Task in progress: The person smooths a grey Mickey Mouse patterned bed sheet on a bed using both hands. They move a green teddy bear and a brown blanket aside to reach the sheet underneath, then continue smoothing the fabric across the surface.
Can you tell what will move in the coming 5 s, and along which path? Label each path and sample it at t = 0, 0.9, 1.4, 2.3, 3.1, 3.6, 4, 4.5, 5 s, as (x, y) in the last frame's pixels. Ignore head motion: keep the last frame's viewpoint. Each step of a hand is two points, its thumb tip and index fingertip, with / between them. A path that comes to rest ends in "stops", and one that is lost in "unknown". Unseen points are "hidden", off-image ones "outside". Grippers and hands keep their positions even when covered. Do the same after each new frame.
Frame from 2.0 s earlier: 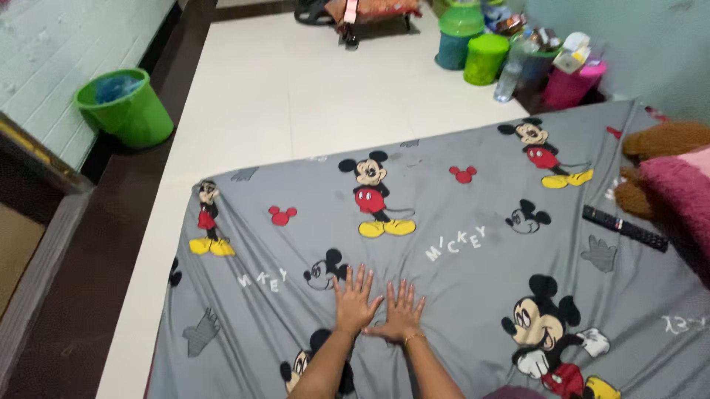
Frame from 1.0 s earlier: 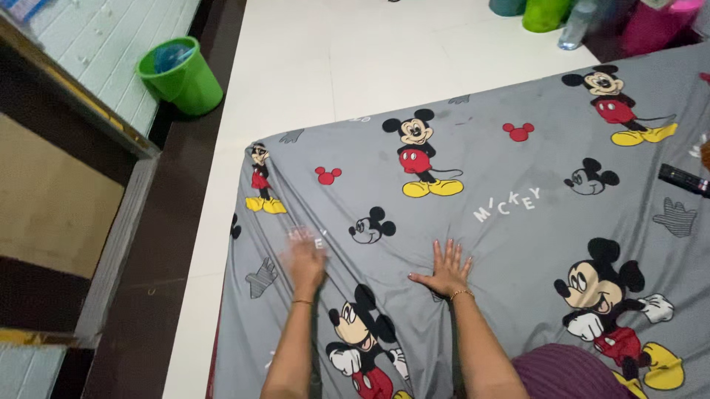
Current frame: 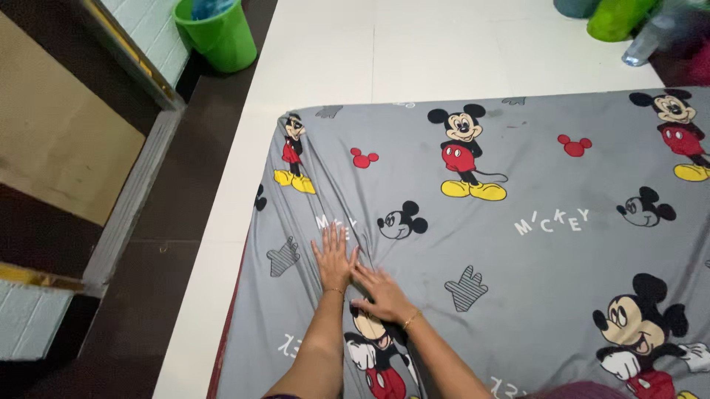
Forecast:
grey Mickey Mouse bed sheet: (488, 266) (491, 265) (489, 270) (485, 267) (484, 266) (485, 251) (481, 254) (483, 258) (480, 245)
left hand: (357, 247)/(341, 225) (358, 254)/(342, 232) (357, 254)/(343, 232) (356, 253)/(341, 231) (353, 251)/(339, 229) (347, 238)/(337, 217) (322, 280)/(316, 254) (318, 282)/(312, 254) (320, 279)/(313, 249)
right hand: (358, 295)/(363, 260) (372, 240)/(386, 211) (376, 237)/(385, 209) (371, 241)/(376, 215) (370, 247)/(374, 221) (351, 295)/(364, 249) (349, 290)/(365, 248) (357, 309)/(365, 252) (354, 303)/(365, 250)

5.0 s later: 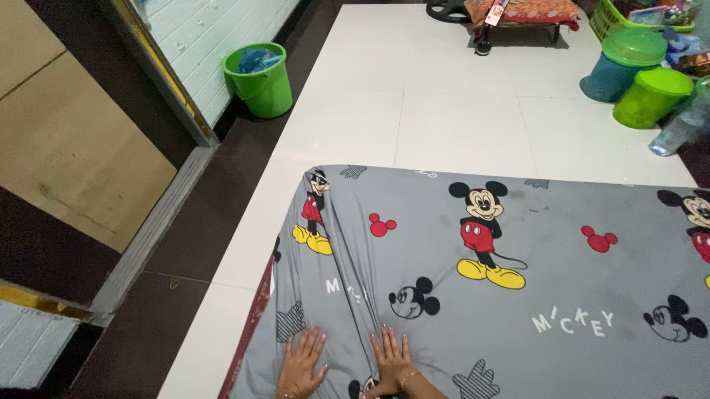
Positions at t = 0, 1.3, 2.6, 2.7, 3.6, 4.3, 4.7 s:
grey Mickey Mouse bed sheet: (501, 344) (494, 355) (485, 377) stops
right hand: outside/(376, 335) (363, 389)/(387, 350) outside/(376, 389) outside/(375, 390) outside/(380, 378) outside/(379, 383) outside/(379, 383)

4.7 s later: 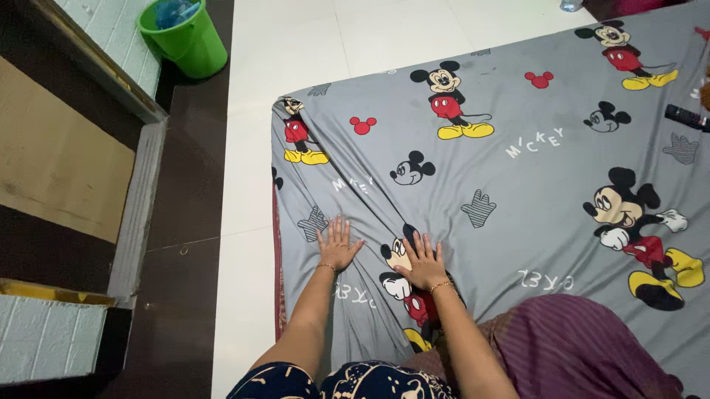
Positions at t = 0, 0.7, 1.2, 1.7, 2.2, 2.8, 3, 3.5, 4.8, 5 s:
grey Mickey Mouse bed sheet: (495, 199) (496, 194) (494, 210) (495, 206) (498, 208) (501, 204) (502, 201) (506, 203) (510, 209) (512, 209)
left hand: (363, 242)/(346, 220) (363, 229)/(345, 207) (316, 212)/(303, 208) (318, 206)/(311, 209) (331, 215)/(318, 205) (378, 195)/(366, 196) (371, 195)/(364, 188) (392, 188)/(387, 179) (350, 171)/(330, 172) (345, 169)/(328, 174)
right hand: (395, 268)/(406, 239) (399, 263)/(409, 233) (405, 253)/(416, 251) (395, 258)/(395, 254) (399, 268)/(418, 268) (450, 237)/(466, 250) (463, 241)/(479, 248) (521, 236)/(544, 240) (543, 239)/(555, 246) (526, 239)/(562, 235)

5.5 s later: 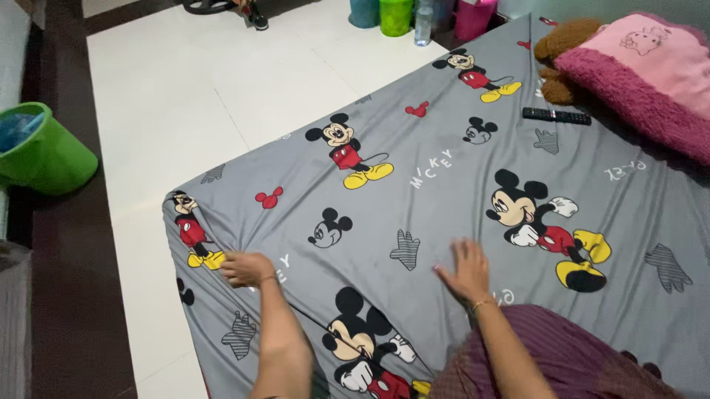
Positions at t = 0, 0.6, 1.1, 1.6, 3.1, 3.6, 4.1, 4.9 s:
grey Mickey Mouse bed sheet: (423, 235) (423, 231) (422, 235) (421, 233) (422, 218) (423, 219) (422, 218) (435, 248)
left hand: (246, 255)/(229, 256) (421, 258)/(412, 233) (286, 236)/(262, 232) (392, 251)/(379, 228) (318, 314)/(304, 291) (314, 335)/(300, 311) (313, 332)/(299, 308) (322, 334)/(312, 311)
right hand: (436, 270)/(456, 244) (427, 277)/(443, 246) (425, 274)/(441, 244) (424, 271)/(441, 243) (430, 289)/(447, 257) (433, 296)/(449, 263) (397, 283)/(407, 252) (402, 235)/(409, 205)

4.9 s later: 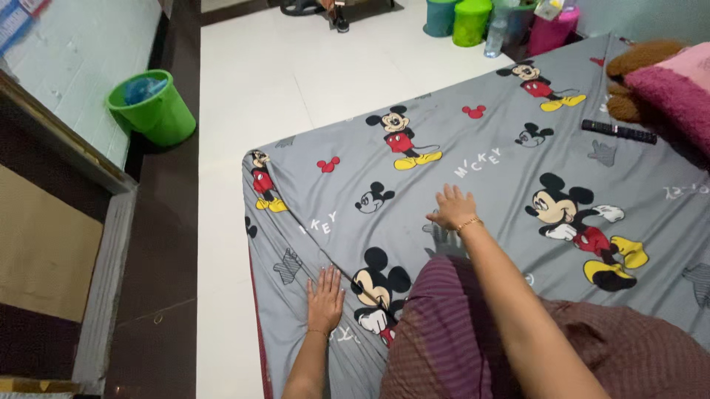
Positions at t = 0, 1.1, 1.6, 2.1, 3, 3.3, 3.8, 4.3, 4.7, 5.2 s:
left hand: (344, 291)/(338, 270) (479, 236)/(467, 214) (518, 253)/(505, 231) (562, 283)/(550, 257) (537, 296)/(529, 266) (528, 297)/(522, 268) (522, 292)/(513, 263) (527, 296)/(517, 264) stops
right hand: (427, 218)/(438, 194) (514, 265)/(535, 240) (575, 294)/(605, 274) (635, 335)/(671, 320) (630, 345)/(651, 341) (602, 318)/(630, 310) (558, 304)/(587, 291) (550, 305)/(578, 291) stops

